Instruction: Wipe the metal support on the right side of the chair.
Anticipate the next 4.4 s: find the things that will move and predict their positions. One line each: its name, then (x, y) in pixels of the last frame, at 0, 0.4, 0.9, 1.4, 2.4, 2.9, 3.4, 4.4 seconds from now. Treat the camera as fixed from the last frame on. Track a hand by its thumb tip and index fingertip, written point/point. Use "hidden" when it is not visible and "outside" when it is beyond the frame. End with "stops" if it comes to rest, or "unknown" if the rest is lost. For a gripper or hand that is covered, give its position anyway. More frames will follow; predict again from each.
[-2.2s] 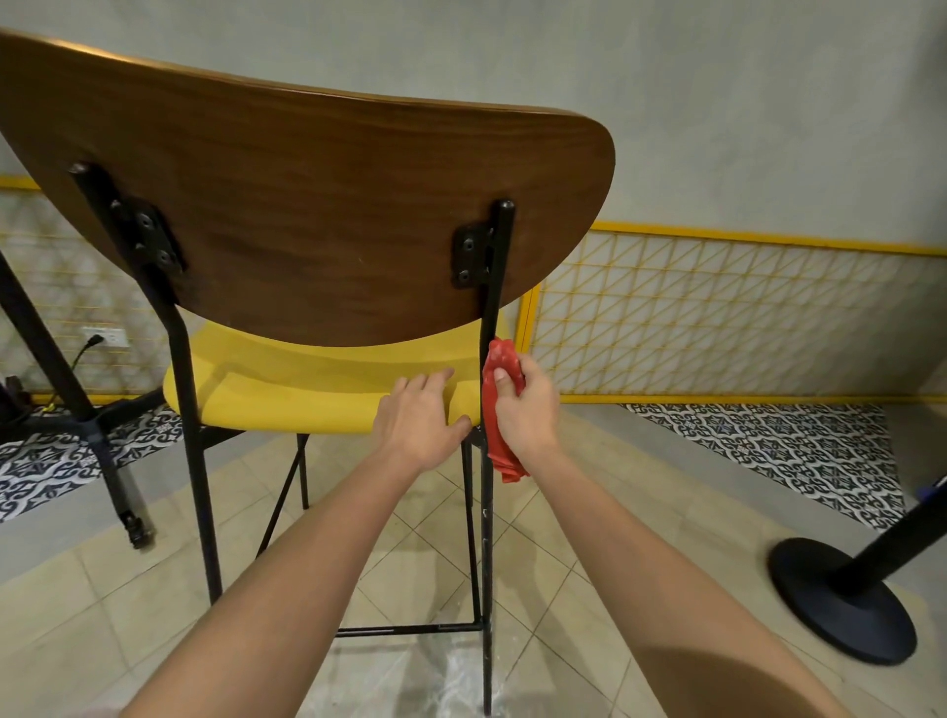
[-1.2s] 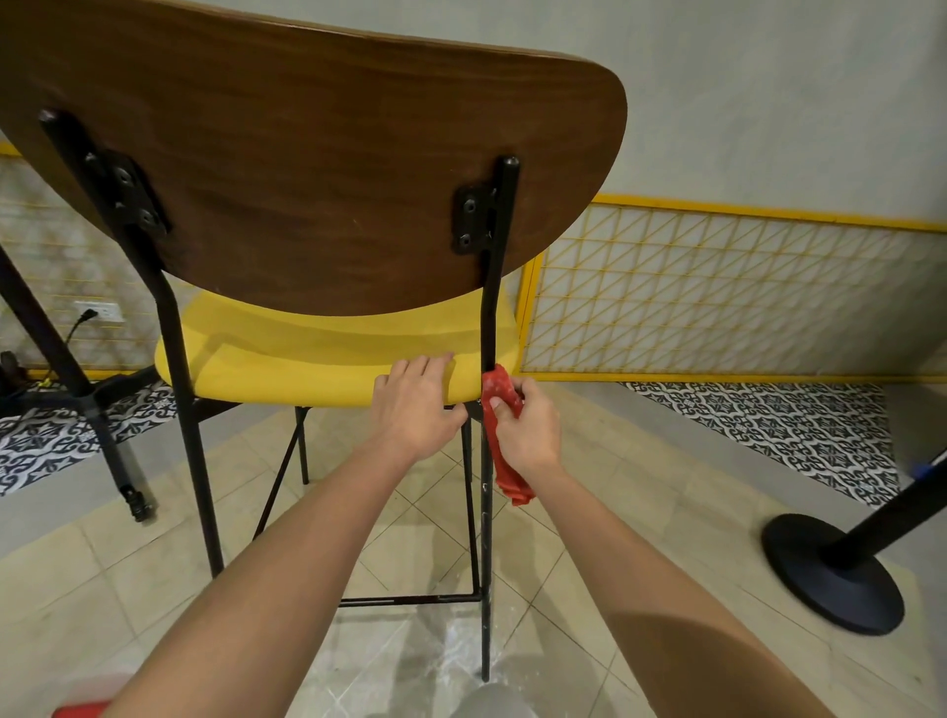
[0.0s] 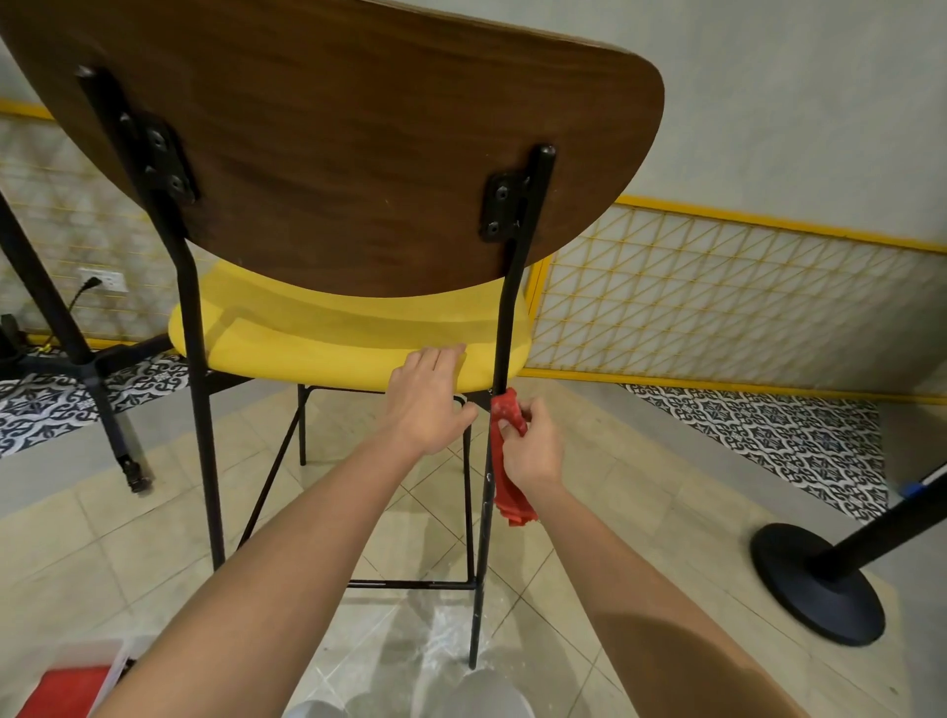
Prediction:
red cleaning cloth: (505, 454) (511, 429) (515, 438) (513, 471) (498, 449) (505, 445) (491, 463) (478, 527)
left hand: (476, 393)/(460, 331) (475, 392)/(461, 331) (474, 394)/(464, 338) (494, 437)/(478, 398) (493, 416)/(488, 414) (498, 407)/(494, 404) (480, 419)/(483, 417) (473, 478)/(474, 484)
right hand: (503, 417)/(506, 410) (519, 391)/(516, 383) (516, 404)/(517, 392) (506, 434)/(513, 417) (519, 404)/(510, 396) (517, 400)/(490, 408) (521, 401)/(500, 406) (521, 433)/(500, 437)

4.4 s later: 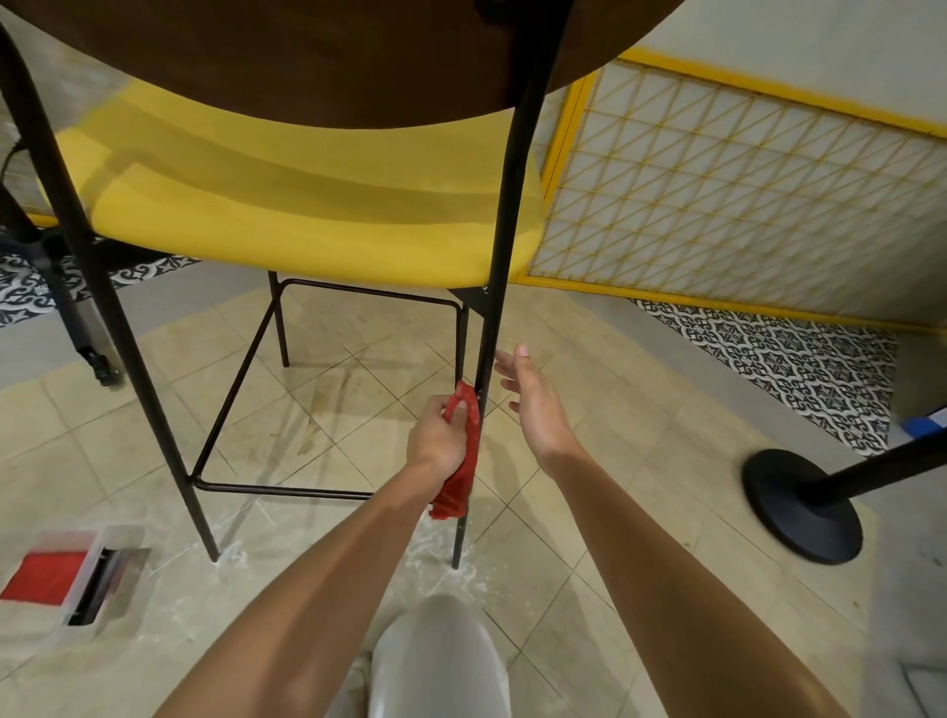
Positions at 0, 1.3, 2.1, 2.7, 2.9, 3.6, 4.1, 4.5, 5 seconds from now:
red cleaning cloth: (463, 449) (463, 463) (515, 432) (489, 369) (482, 388) (492, 343) (487, 419) (497, 402) (484, 460)
left hand: (460, 394)/(461, 401) (472, 416)/(457, 410) (476, 370)/(485, 377) (445, 330)/(437, 325) (445, 332)/(439, 326) (442, 329)/(448, 324) (453, 337)/(460, 333) (456, 352)/(463, 348) (452, 382)/(457, 377)
right hand: (521, 344)/(495, 348) (513, 366)/(492, 374) (530, 380)/(541, 361) (505, 319)/(495, 317) (494, 343)/(491, 334) (510, 288)/(515, 277) (492, 367)/(492, 366) (511, 357)/(503, 344) (494, 419)/(486, 406)

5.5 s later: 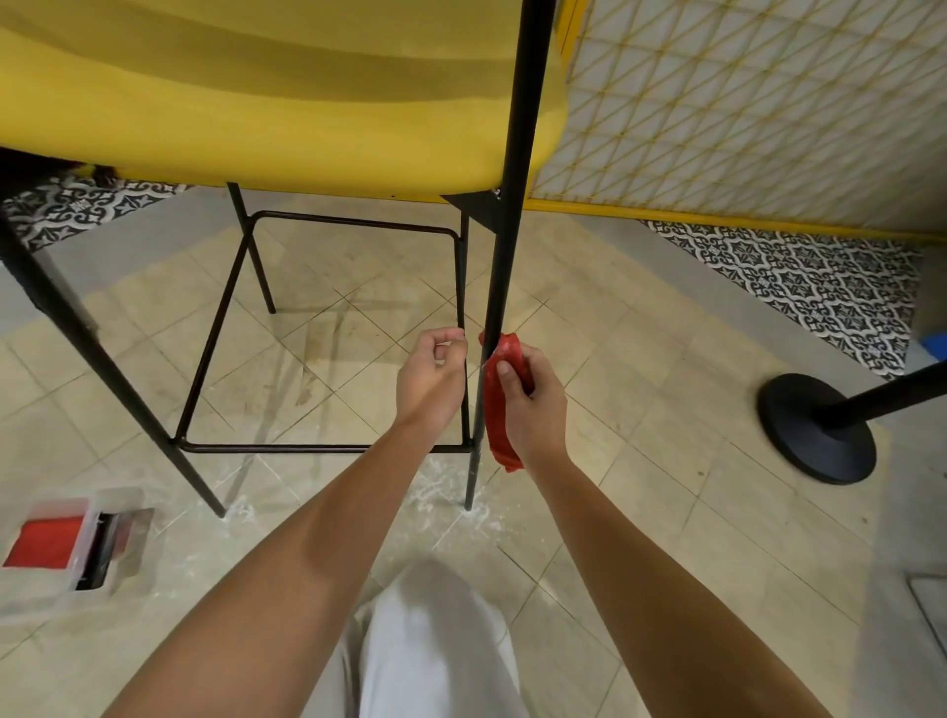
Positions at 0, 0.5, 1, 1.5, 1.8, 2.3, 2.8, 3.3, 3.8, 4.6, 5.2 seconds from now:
red cleaning cloth: (499, 400) (495, 443) (489, 427) (491, 447) (486, 451) (497, 474) (466, 447) (493, 391) (476, 429) (469, 466) (464, 461)
left hand: (457, 337)/(462, 328) (461, 356)/(466, 351) (464, 366)/(470, 367) (457, 387)/(465, 386) (454, 384)/(459, 385) (502, 441)/(483, 438) (474, 413)/(459, 405) (499, 362)/(478, 357) (483, 393)/(475, 389) (464, 430)/(477, 431) (465, 440)/(467, 434)
right hand: (503, 362)/(499, 346) (495, 404)/(496, 385) (490, 399)/(493, 374) (493, 421)/(489, 400) (490, 425)/(488, 404) (497, 443)/(526, 407) (495, 444)/(525, 387) (541, 376)/(534, 366) (522, 379)/(508, 369) (509, 395)/(486, 399) (519, 403)/(492, 407)

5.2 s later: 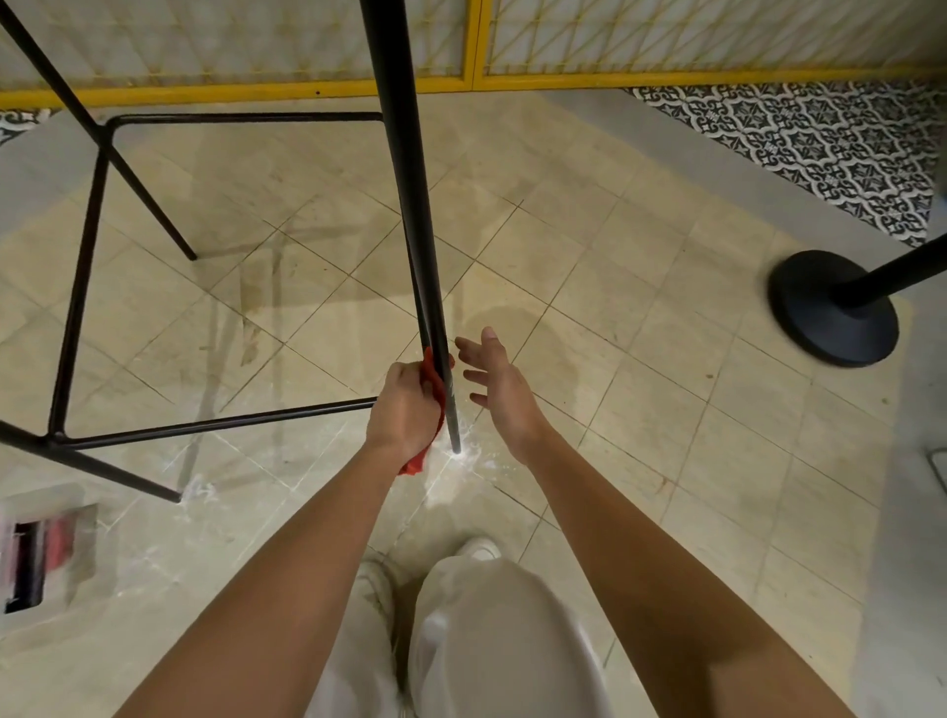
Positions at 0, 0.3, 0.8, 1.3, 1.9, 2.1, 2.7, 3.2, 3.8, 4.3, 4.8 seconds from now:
red cleaning cloth: (432, 410) (430, 418) (441, 384) (446, 418) (499, 432) (506, 433) (454, 412) (458, 411) (461, 424) (461, 437) (455, 434)
left hand: (428, 384)/(432, 375) (423, 378)/(437, 380) (422, 351)/(438, 348) (430, 390)/(436, 383) (465, 384)/(481, 386) (432, 373)/(447, 371) (411, 370)/(416, 347) (422, 375)/(432, 358) (431, 407)/(442, 393) (432, 419)/(438, 407) (430, 416)/(441, 403)
right hand: (487, 328)/(455, 338) (483, 336)/(453, 345) (471, 325)/(439, 334) (476, 345)/(452, 351) (500, 397)/(501, 381) (513, 394)/(513, 387) (455, 382)/(453, 371) (455, 384)/(454, 366) (462, 399)/(460, 379) (460, 413)/(463, 394) (451, 415)/(458, 394)

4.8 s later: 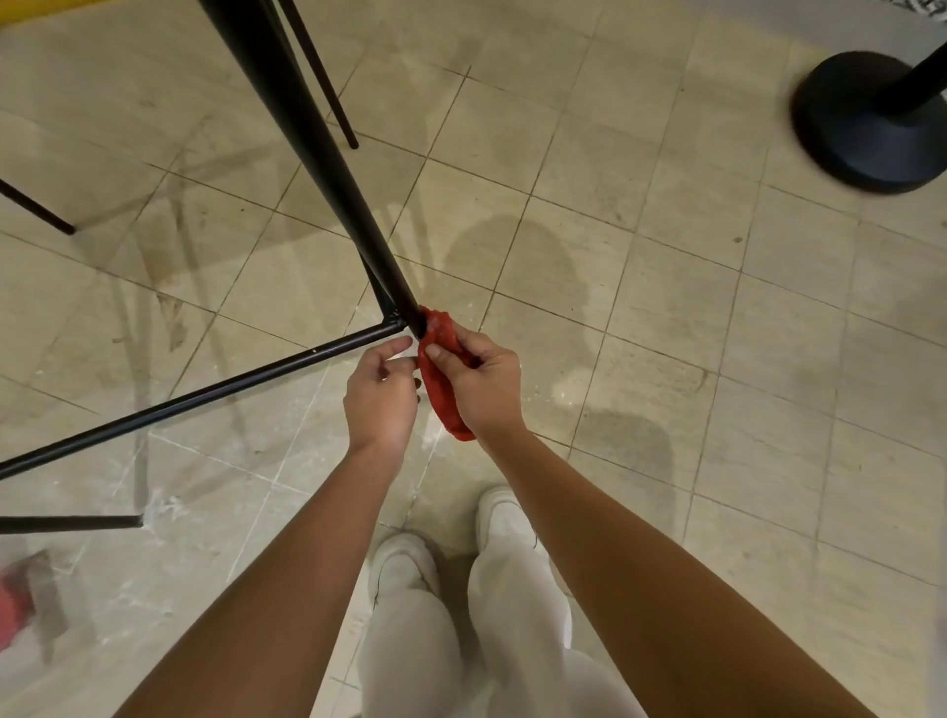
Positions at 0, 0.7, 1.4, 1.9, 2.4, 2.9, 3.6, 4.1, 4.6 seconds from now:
red cleaning cloth: (441, 375) (452, 380) (460, 402) (461, 397) (467, 404) (461, 394) (460, 388) (458, 419) (436, 379)
left hand: (401, 359)/(413, 338) (404, 353)/(416, 336) (409, 368)/(416, 352) (415, 365)/(424, 355) (414, 368)/(426, 363) (418, 357)/(424, 356) (420, 365)/(424, 361) (433, 381)/(423, 375) (401, 341)/(388, 332)
right hand: (430, 352)/(433, 321) (440, 360)/(442, 333) (466, 380)/(458, 360) (466, 376)/(454, 359) (468, 379)/(458, 371) (460, 366)/(451, 359) (450, 356)/(444, 348) (450, 394)/(457, 340) (460, 328)/(451, 316)

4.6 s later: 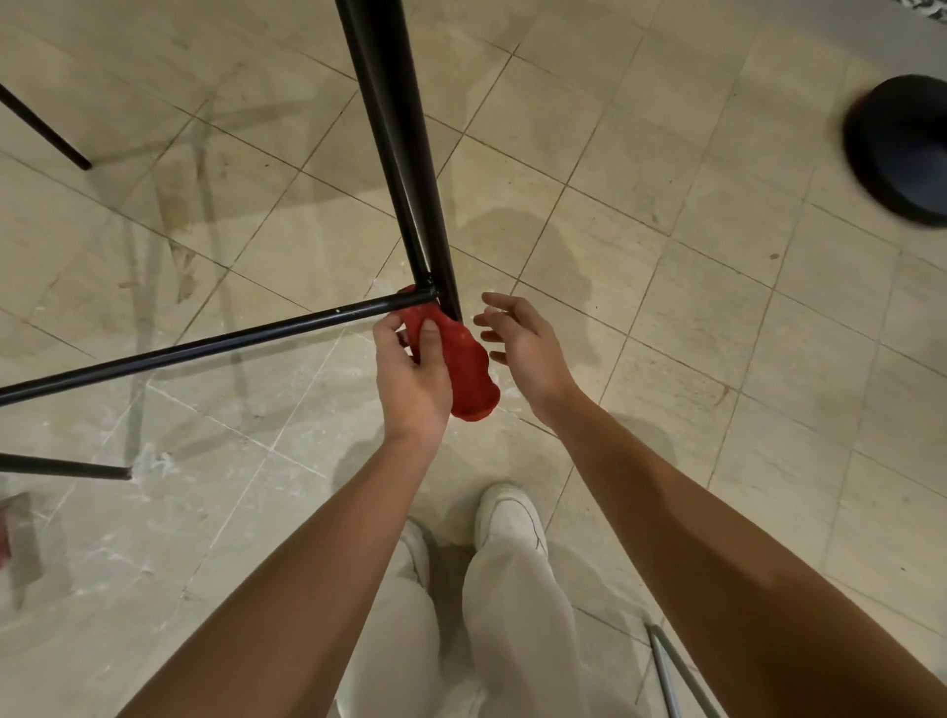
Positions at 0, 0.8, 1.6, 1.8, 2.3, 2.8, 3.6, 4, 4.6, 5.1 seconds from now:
red cleaning cloth: (459, 360) (473, 362) (464, 376) (461, 386) (450, 386) (466, 402) (439, 396) (400, 350) (306, 368) (378, 361)
left hand: (428, 314)/(413, 304) (454, 335)/(432, 328) (444, 346)/(441, 335) (445, 356)/(444, 343) (443, 365)/(455, 347) (452, 378)/(459, 369) (417, 358)/(436, 332) (302, 330)/(317, 295) (213, 317)/(233, 281) (269, 307)/(291, 275)
right hand: (490, 309)/(480, 296) (493, 300)/(473, 307) (502, 320)/(476, 322) (503, 328)/(475, 330) (497, 332)/(471, 338) (485, 344)/(462, 357) (418, 345)/(426, 301) (397, 289)/(402, 248) (294, 331)/(297, 298) (369, 323)/(378, 272)

